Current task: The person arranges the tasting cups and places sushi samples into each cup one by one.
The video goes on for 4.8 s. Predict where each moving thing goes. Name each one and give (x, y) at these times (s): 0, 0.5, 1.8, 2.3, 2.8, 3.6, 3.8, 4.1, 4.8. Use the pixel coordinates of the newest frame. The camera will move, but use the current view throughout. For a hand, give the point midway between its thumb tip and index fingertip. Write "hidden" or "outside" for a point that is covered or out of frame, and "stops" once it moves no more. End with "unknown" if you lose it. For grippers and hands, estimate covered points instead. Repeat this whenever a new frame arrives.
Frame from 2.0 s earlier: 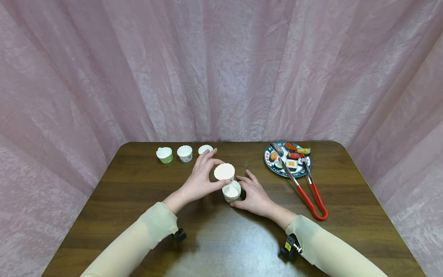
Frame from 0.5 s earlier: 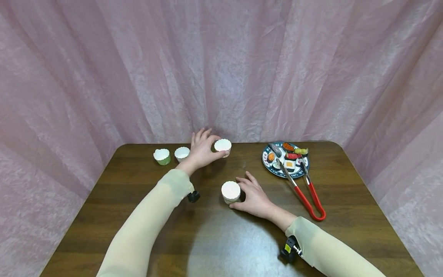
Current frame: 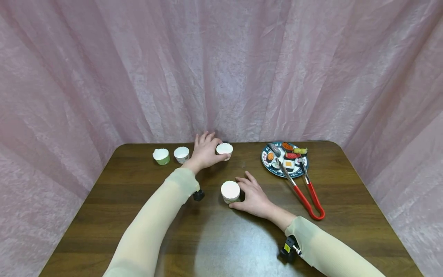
left hand: (224, 149) (225, 153) (221, 144) (217, 149) (216, 163) (227, 189) stops

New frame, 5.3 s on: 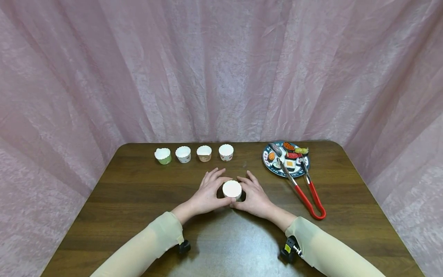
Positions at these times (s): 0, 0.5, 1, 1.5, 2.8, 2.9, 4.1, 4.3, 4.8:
white patterned paper cup: (232, 190) (231, 189) (231, 186) (227, 179) (173, 174) (169, 173) (159, 171) stops
left hand: (231, 189) (232, 188) (231, 186) (227, 178) (173, 174) (169, 173) (157, 170) (156, 170) (153, 164)

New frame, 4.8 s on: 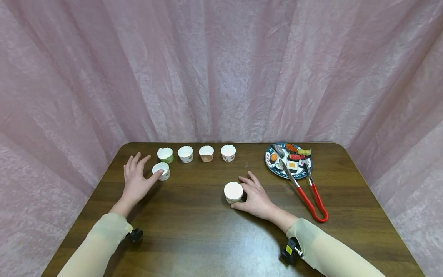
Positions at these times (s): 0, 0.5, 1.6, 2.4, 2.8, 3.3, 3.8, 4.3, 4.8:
left hand: (155, 164) (164, 161) (207, 179) (228, 188) (232, 190) stops

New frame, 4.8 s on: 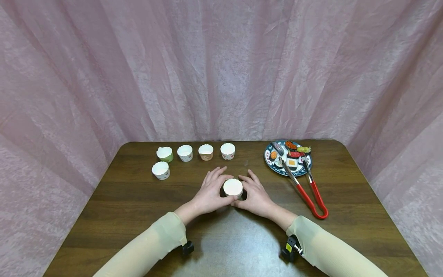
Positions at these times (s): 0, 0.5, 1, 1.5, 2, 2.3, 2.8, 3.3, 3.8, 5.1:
white patterned paper cup: (233, 189) (232, 188) (232, 187) (232, 188) (232, 187) (232, 187) (231, 184) (220, 174) (191, 162) (182, 168)
left hand: (232, 187) (232, 186) (231, 186) (232, 186) (232, 185) (232, 185) (230, 182) (219, 173) (191, 161) (182, 167)

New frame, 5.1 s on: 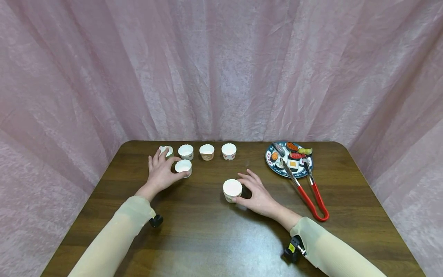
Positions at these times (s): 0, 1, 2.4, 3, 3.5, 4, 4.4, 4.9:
left hand: (183, 167) (200, 162) (229, 188) (231, 191) (232, 191) unknown

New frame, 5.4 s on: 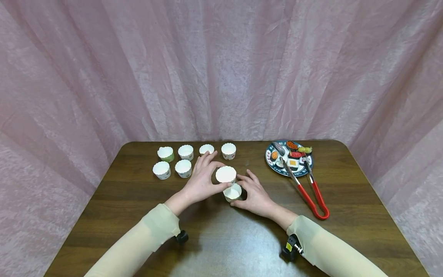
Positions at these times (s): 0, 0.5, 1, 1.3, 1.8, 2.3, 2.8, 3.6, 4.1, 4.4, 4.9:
white patterned paper cup: (226, 176) (215, 168) (203, 159) (202, 162) (204, 168) stops
green patterned paper cup: (233, 192) (232, 192) (232, 192) (232, 192) (232, 192) (232, 192) (232, 192) (234, 184) (233, 172) (231, 169) (230, 169)
left hand: (225, 175) (215, 167) (202, 158) (202, 161) (204, 166) (205, 167) (203, 163) (203, 179) (206, 200) (206, 205) (206, 205)

